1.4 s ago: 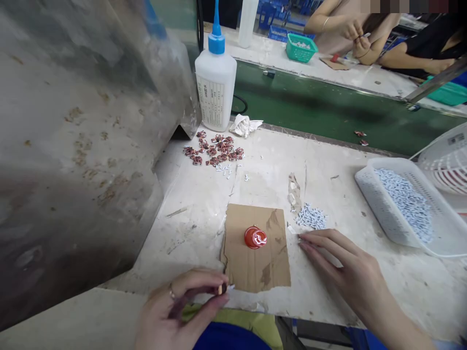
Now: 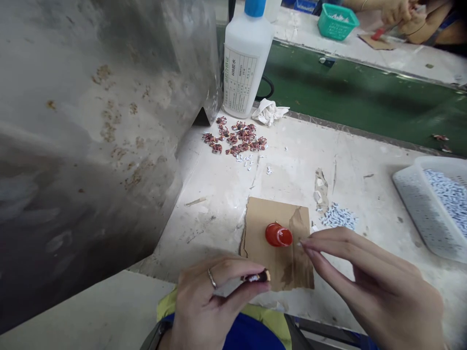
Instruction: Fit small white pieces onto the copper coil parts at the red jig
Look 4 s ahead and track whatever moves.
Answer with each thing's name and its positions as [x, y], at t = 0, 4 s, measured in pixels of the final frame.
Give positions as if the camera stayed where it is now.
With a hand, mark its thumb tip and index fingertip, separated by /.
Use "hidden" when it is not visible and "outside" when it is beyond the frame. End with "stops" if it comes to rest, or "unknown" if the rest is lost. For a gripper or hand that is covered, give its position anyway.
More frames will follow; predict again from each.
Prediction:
copper coil part: [257, 277] [343, 149]
left hand: [268, 280]/[262, 272] [218, 295]/[226, 288]
right hand: [314, 253]/[303, 253] [306, 243]/[295, 246]

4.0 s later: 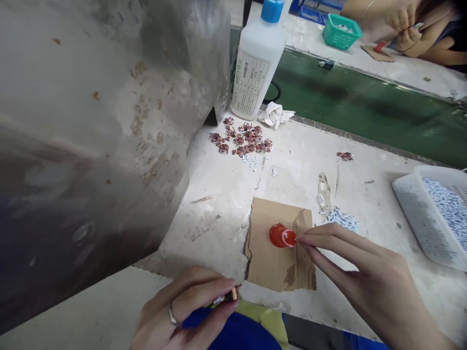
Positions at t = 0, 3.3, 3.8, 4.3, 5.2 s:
copper coil part: [226, 297] [353, 139] stops
small white piece: hidden [355, 257] [350, 252] [350, 249] [298, 239]
right hand: [312, 244]/[301, 247] [368, 264]/[362, 266] [361, 264]/[351, 261] [366, 262]/[356, 257] [315, 245]/[304, 244]

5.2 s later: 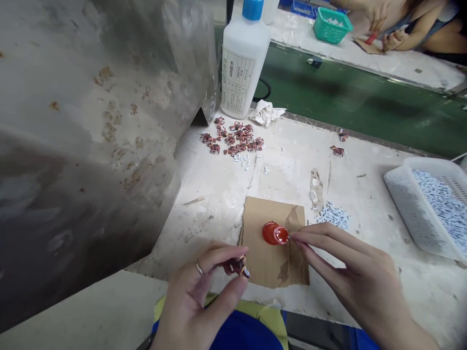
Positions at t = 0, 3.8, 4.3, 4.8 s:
right hand: [305, 242]/[294, 242] [355, 240]/[348, 237] [357, 260]/[336, 244] [347, 253]/[343, 252]

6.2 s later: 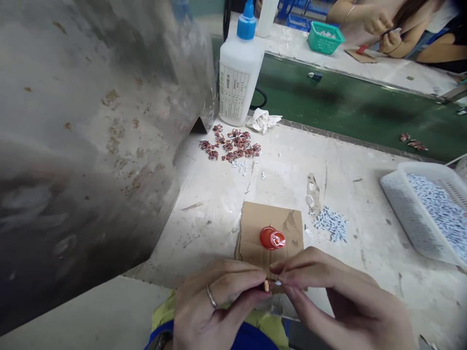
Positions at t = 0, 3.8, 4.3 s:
copper coil part: [266, 286] [326, 159] [326, 159]
copper coil part: hidden [225, 283] [230, 261]
small white piece: hidden [324, 247] [285, 241]
left hand: [262, 289]/[268, 285] [223, 277]/[225, 275] [231, 271]/[234, 251]
right hand: [290, 287]/[281, 292] [333, 252]/[330, 255] [301, 244]/[289, 246]

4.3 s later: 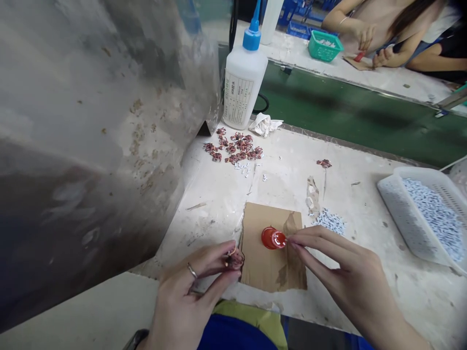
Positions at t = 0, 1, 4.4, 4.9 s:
copper coil part: [234, 259] [248, 260] hidden hidden
small white piece: [286, 240] [291, 256] hidden hidden
left hand: [234, 268]/[238, 248] [252, 264]/[255, 255] unknown
right hand: [301, 243]/[290, 245] [300, 260]/[296, 263] [346, 245]/[340, 243] [345, 247]/[342, 244]

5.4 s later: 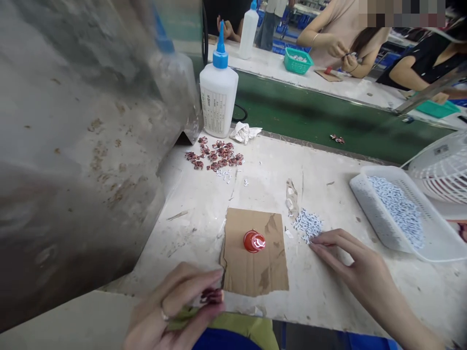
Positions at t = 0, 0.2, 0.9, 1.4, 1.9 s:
copper coil part: hidden [222, 282] [216, 282] [227, 280] [240, 284]
small white piece: hidden [312, 238] [265, 243] [267, 247] [253, 280]
right hand: [318, 246]/[316, 245] [318, 246]/[313, 242] [277, 246]/[267, 247] [277, 252]/[269, 255] [266, 289]/[252, 286]

